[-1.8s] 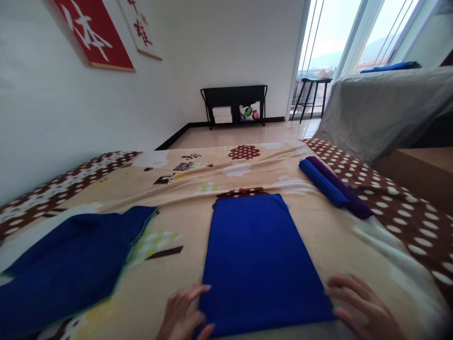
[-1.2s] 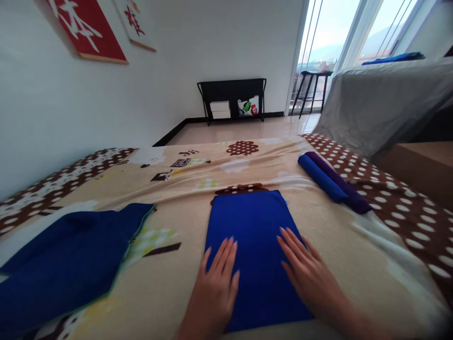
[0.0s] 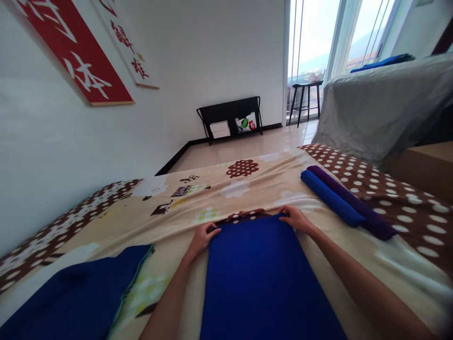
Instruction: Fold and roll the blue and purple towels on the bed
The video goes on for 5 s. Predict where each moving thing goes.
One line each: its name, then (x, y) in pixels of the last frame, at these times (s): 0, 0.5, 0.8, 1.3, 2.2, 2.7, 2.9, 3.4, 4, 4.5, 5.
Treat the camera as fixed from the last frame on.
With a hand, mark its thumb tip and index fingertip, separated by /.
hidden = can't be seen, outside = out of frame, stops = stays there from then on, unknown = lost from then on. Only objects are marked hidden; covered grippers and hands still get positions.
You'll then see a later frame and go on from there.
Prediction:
bright blue towel: (262, 279) (265, 290) (265, 290) (265, 290) (265, 290) (266, 284) (264, 283) (265, 287) (266, 296) (265, 296) (267, 301)
left hand: (220, 229)/(217, 232) (234, 244)/(231, 228) (238, 248)/(234, 232) (238, 319)/(239, 286) outside outside outside outside outside outside outside
right hand: (280, 216)/(280, 212) (268, 238)/(267, 221) (269, 242)/(270, 223) (273, 318)/(268, 282) outside outside outside outside outside outside outside

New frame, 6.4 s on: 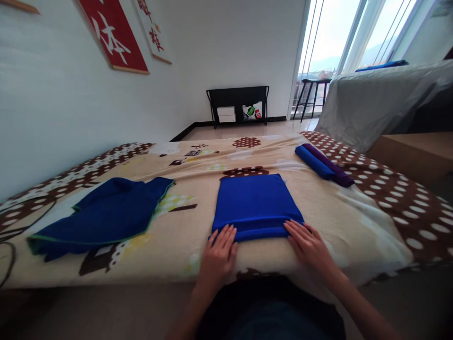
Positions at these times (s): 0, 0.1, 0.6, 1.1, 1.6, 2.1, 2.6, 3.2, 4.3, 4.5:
left hand: (238, 246)/(242, 231) (236, 244)/(239, 229) (232, 234)/(235, 219) (218, 232)/(221, 218) (214, 238)/(223, 230) (247, 240)/(256, 227) (250, 233)/(254, 219) (218, 247)/(228, 234) (249, 227)/(252, 215) (226, 222)/(227, 211)
right hand: (288, 240)/(280, 227) (289, 237)/(283, 225) (281, 230)/(279, 217) (303, 228)/(299, 212) (302, 227)/(294, 223) (270, 243)/(261, 230) (265, 232)/(260, 220) (301, 238)/(290, 228) (264, 225)/(260, 215) (286, 216)/(282, 207)

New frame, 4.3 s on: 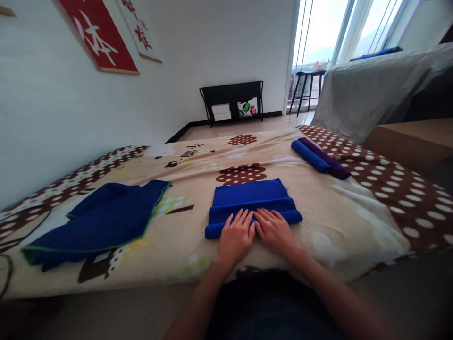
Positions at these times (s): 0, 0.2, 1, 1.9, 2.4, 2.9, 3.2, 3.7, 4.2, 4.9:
left hand: (246, 224)/(249, 212) (223, 220)/(224, 210) (216, 238)/(224, 231) (217, 201)/(217, 200) (219, 191)/(215, 192) (241, 208)/(245, 195) (201, 203)/(204, 195) (217, 234)/(225, 221) (245, 227)/(250, 216) (229, 208)/(225, 201)
right hand: (261, 221)/(258, 212) (283, 211)/(279, 202) (293, 223)/(287, 222) (284, 190)/(287, 193) (278, 185)/(281, 182) (259, 205)/(254, 191) (294, 192)/(287, 185) (291, 219)/(281, 214) (264, 224)/(258, 216) (273, 199)/(270, 194)

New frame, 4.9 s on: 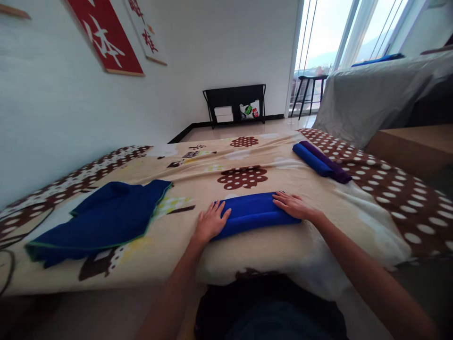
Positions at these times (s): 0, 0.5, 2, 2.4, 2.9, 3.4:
bright blue towel: (253, 214) (253, 214) (250, 213) (248, 203) (253, 201) (277, 160)
left hand: (230, 210)/(226, 203) (238, 210)/(238, 203) (225, 230)/(231, 215) (242, 212)/(248, 198) (229, 212)/(228, 200) (271, 213)/(268, 203)
right hand: (274, 202)/(271, 197) (266, 204)/(264, 200) (285, 217)/(277, 208) (260, 208)/(254, 198) (280, 204)/(272, 195) (274, 128)/(272, 130)

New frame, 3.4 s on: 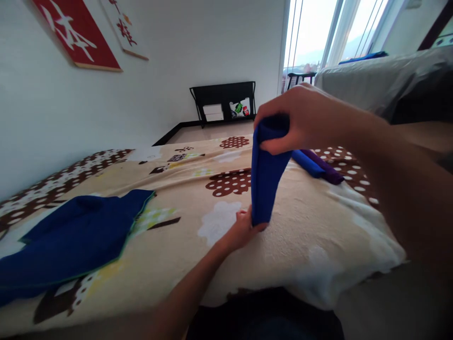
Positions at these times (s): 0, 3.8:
bright blue towel: (268, 168) (288, 137)
dark blue towel with green trim: (78, 239) (257, 235)
left hand: (264, 224)/(260, 212) (185, 246)/(188, 238)
right hand: (260, 136)/(259, 136) (323, 200)/(321, 191)

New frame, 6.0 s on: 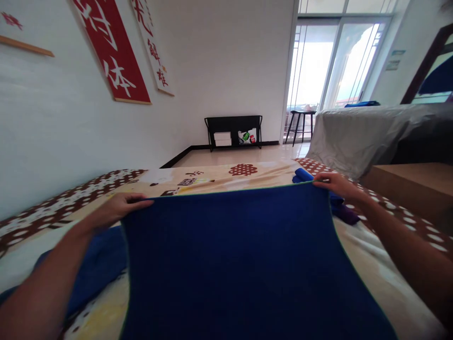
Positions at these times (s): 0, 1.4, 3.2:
dark blue towel with green trim: (237, 269) (248, 269) (248, 269)
left hand: (156, 198)/(151, 202) (212, 219)/(212, 211) (168, 304)/(170, 271)
right hand: (313, 184)/(313, 184) (266, 211)/(263, 204) (315, 282)/(307, 255)

